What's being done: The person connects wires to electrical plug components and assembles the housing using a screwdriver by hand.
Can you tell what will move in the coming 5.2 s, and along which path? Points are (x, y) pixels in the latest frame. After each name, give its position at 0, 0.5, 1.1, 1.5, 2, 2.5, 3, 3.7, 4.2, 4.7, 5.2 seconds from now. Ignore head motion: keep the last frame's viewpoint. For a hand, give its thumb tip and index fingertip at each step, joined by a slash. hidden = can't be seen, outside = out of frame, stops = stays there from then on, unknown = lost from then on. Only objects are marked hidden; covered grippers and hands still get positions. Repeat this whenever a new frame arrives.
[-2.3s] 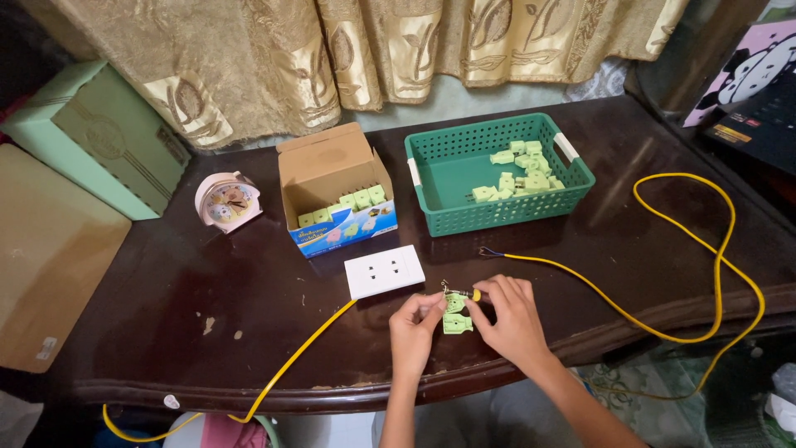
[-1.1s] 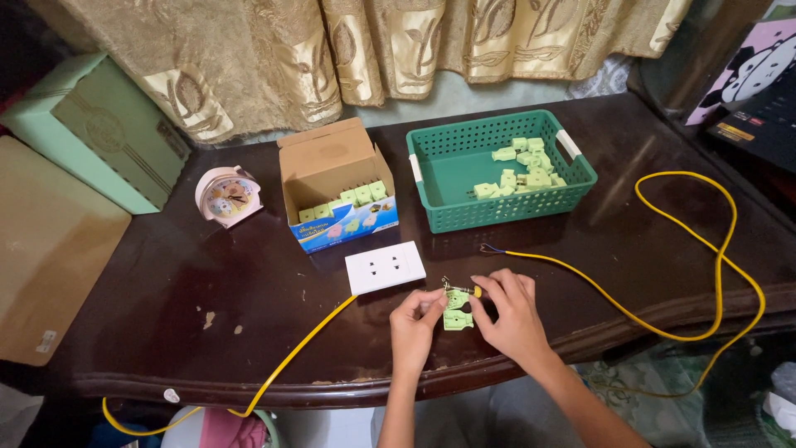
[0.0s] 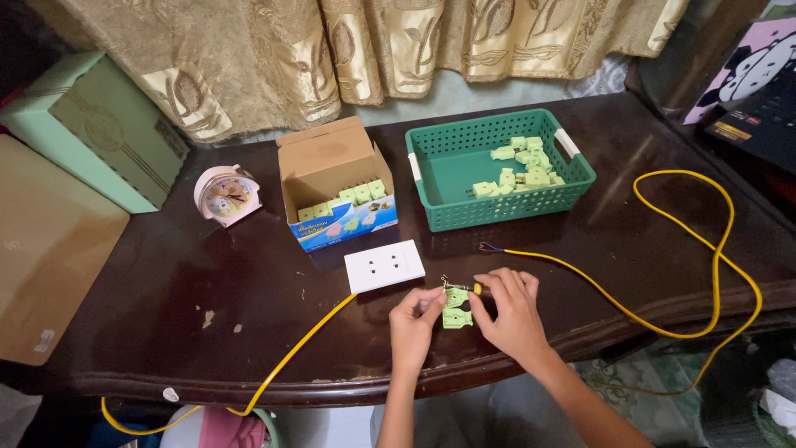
yellow and maroon screwdriver: (478, 289) (507, 268) (537, 235) (552, 238) stops
metal plug prong: (445, 285) (439, 284) (433, 279) (438, 283) (439, 284) (437, 286) (439, 292) (438, 296) (437, 292) (438, 290) (450, 303)
left hand: (444, 297)/(447, 292) (439, 294)/(441, 287) (430, 290)/(432, 284) (439, 289)/(436, 280) (438, 289)/(427, 271) (434, 291)/(424, 274) (432, 294)/(425, 278) (430, 297)/(434, 290) (427, 301)/(430, 303) (435, 298)/(437, 294) (446, 310)/(453, 304)
right hand: (471, 295)/(474, 281) (500, 276)/(508, 266) (528, 243)/(535, 232) (514, 261)/(521, 262) (484, 285)/(487, 281) (483, 287)/(484, 285) (485, 292)/(485, 289) stops

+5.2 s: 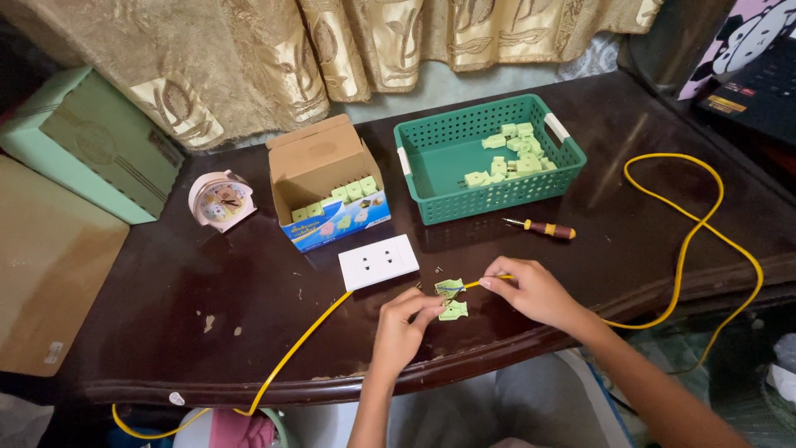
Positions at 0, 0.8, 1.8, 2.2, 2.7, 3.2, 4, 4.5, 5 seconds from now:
metal plug prong: (444, 300) (428, 304) (430, 297) (429, 299) (434, 292) (430, 294) (429, 291) stops
left hand: (441, 307)/(447, 301) (408, 295)/(409, 297) (423, 293)/(422, 273) (419, 293)/(421, 278) (426, 294)/(433, 291) (418, 299)/(430, 293) (413, 298)/(426, 286) (405, 301)/(425, 294) (407, 306)/(424, 294)

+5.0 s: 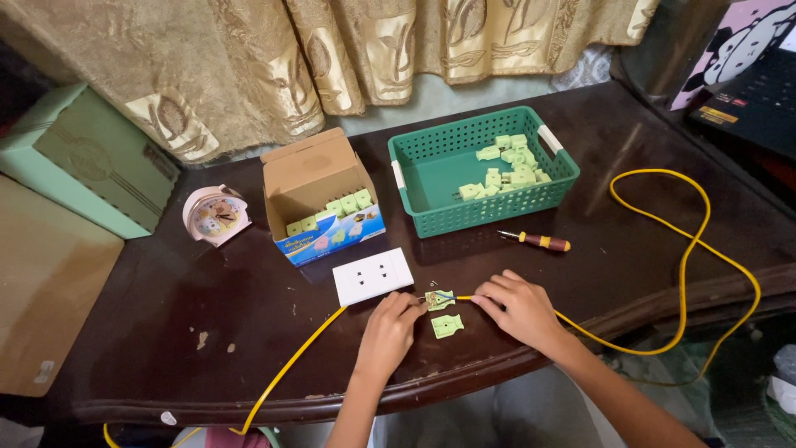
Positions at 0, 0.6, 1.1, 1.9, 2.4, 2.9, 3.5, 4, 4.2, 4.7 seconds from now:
light green plug housing half: (439, 299) (442, 298) (437, 298) (437, 298) (442, 300) (446, 302) (458, 277) (450, 279) (440, 281) (433, 273)
light green plug housing half: (446, 326) (446, 326) (446, 326) (443, 328) (443, 299) (446, 298) (458, 273) (451, 276) (441, 279) (434, 272)
left hand: (407, 316)/(424, 304) (431, 308)/(432, 292) (461, 345)/(449, 311) (445, 339)/(442, 315) (443, 308)/(442, 290) (439, 307)/(440, 292) (437, 300)/(431, 288) (440, 291)/(441, 298) (437, 290)/(438, 290) (436, 293)/(436, 272)
right hand: (473, 298)/(480, 300) (473, 299)/(478, 299) (471, 298)/(475, 297) (470, 297)/(474, 296) (470, 298)/(475, 298) (457, 310)/(453, 285) (464, 284)/(467, 278) (457, 288)/(457, 285) (449, 292)/(442, 295) (445, 284)/(437, 280)

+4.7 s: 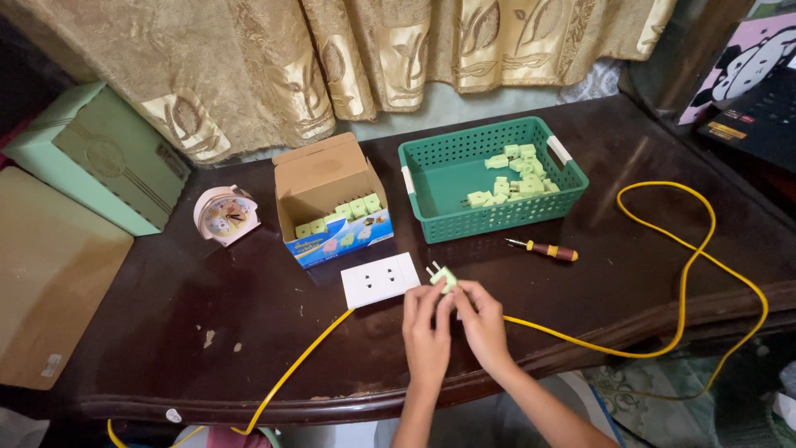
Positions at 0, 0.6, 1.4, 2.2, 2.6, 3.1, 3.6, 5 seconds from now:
yellow and maroon screwdriver: (544, 249) (544, 249) (544, 249) (544, 249) (544, 249) (533, 245) (459, 297) (453, 295)
light green plug housing half: (443, 280) (411, 283) (412, 284) (416, 285) (416, 284) (415, 286) (417, 288) (425, 287)
light green plug housing half: (444, 279) (412, 283) (413, 284) (418, 285) (418, 284) (416, 286) (418, 288) (426, 287)
left hand: (447, 299)/(447, 279) (419, 297)/(415, 286) (421, 295)/(413, 287) (425, 296)/(425, 284) (421, 297)/(422, 283) (418, 296)/(415, 289) (422, 297)/(421, 289) (431, 297)/(427, 293)
right hand: (455, 291)/(447, 286) (429, 313)/(416, 282) (443, 283)/(450, 288) (427, 287)/(425, 291) (426, 289)/(425, 284) (529, 255)/(538, 235) (451, 305)/(463, 285) (450, 305)/(459, 291)

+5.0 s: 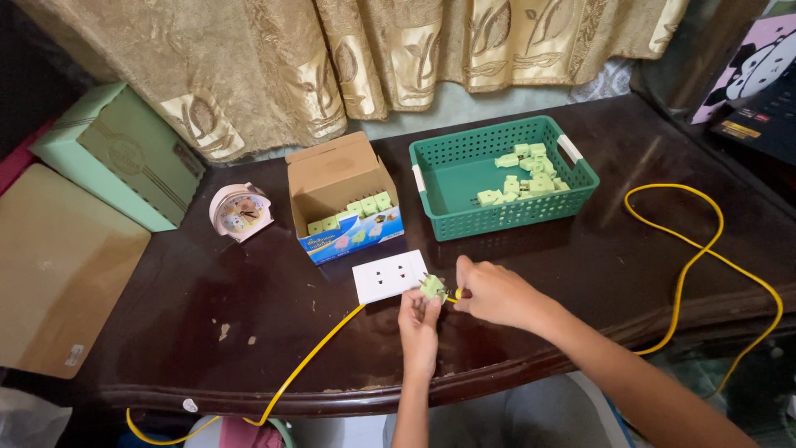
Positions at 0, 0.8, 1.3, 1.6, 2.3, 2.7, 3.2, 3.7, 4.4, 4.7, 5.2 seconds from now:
yellow and maroon screwdriver: (460, 295) (462, 294) (463, 295) (449, 291) (449, 290) (462, 296) (460, 290) (457, 291) (460, 298) (453, 306) (455, 319)
right hand: (457, 305)/(466, 291) (453, 303)/(471, 294) (454, 316)/(465, 290) (451, 291)/(474, 298) (453, 286)/(476, 298) (458, 317)/(466, 288) (454, 284)/(471, 292) (451, 298)/(471, 290) (450, 305)/(469, 300) (451, 290)/(452, 319) (461, 305)/(455, 323)

